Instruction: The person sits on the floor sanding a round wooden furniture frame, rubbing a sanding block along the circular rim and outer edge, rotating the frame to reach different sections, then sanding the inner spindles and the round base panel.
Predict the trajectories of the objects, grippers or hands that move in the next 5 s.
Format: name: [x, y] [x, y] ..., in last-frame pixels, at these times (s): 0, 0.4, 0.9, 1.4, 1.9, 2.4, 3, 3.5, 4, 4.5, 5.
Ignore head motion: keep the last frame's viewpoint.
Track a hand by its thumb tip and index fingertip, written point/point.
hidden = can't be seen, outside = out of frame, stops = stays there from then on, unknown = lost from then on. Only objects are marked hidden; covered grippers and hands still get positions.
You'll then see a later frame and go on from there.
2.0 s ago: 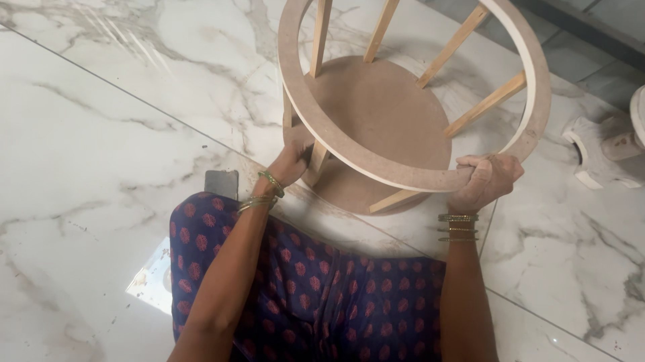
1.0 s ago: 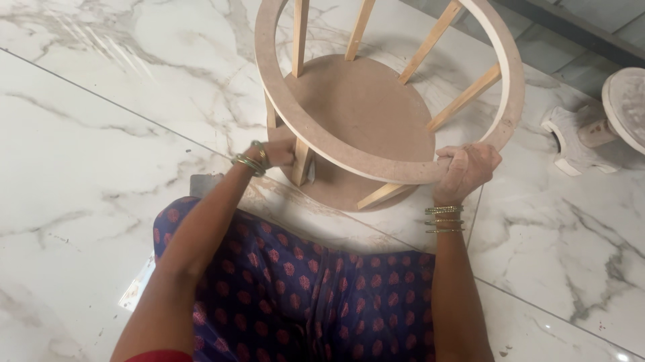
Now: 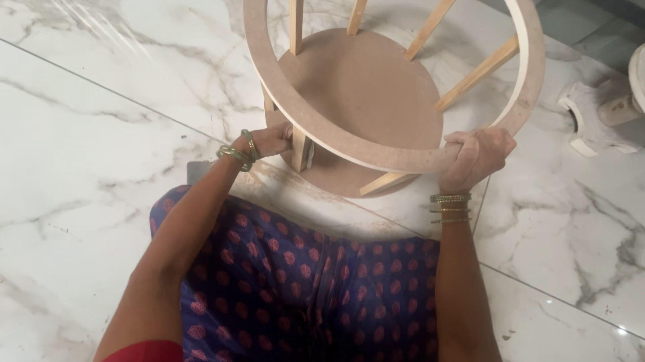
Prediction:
round wooden frame with spindles: [377, 76] [375, 78] [376, 76] [376, 73] [378, 70] [381, 69] [386, 73] [402, 67] [403, 74] [402, 72] [409, 63]
folded grey sandpaper piece: [306, 152] [306, 153] [309, 157] [298, 138] [300, 138] [289, 171] [349, 184] [355, 195] [360, 189] [356, 187] [354, 183]
left hand: [297, 149]/[312, 146] [295, 144]/[307, 125] [295, 159]/[305, 156] [302, 170]/[278, 130] [317, 169]/[286, 137] [283, 176]/[280, 174] [335, 164]/[332, 122] [398, 155]/[387, 128] [419, 160]/[403, 137] [419, 155]/[404, 132] [368, 146]/[376, 84]
right hand: [466, 143]/[450, 144] [465, 142]/[448, 144] [467, 143]/[448, 139] [465, 140]/[445, 137] [467, 138]/[447, 135] [461, 132]/[445, 128] [340, 208]/[351, 183] [339, 185]/[369, 166] [355, 186]/[359, 174] [356, 184]/[362, 168] [343, 197]/[358, 174]

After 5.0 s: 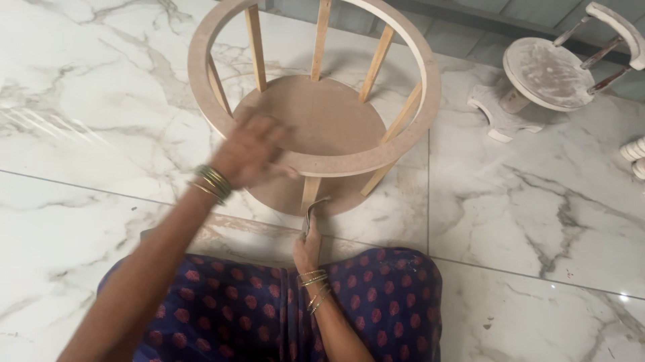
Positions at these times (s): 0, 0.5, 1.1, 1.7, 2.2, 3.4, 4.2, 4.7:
round wooden frame with spindles: [313, 103] [300, 107] [295, 111] [294, 109] [293, 110] [293, 121] [283, 102] [286, 108]
folded grey sandpaper piece: [310, 215] [357, 198] [376, 187] [384, 176] [446, 154] [420, 174] [342, 148] [302, 126]
left hand: [299, 178]/[293, 124] [348, 177]/[310, 163] [371, 183]/[330, 175] [366, 183]/[330, 182] [333, 158]/[306, 141] [275, 135]/[269, 150] [276, 180]/[263, 183] [276, 201]/[260, 204]
right hand: [303, 231]/[312, 206] [350, 197]/[357, 184] [363, 188]/[367, 182] [365, 187]/[368, 180] [431, 189]/[440, 170] [428, 201]/[426, 185] [318, 158]/[341, 140] [299, 155]/[302, 131]

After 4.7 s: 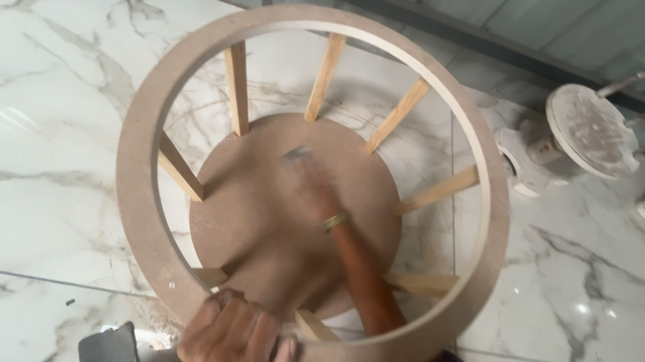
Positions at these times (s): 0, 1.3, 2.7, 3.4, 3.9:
folded grey sandpaper piece: [300, 159] [286, 126] [353, 159] [343, 137] [323, 140]
left hand: [287, 329]/[262, 328] [254, 318]/[258, 326] [295, 326]/[284, 321] [292, 318]/[277, 294] [269, 214]/[297, 196]
right hand: [295, 192]/[300, 165] [263, 155]/[266, 126] [330, 171]/[347, 151] [306, 145]/[329, 118] [288, 147]/[323, 132]

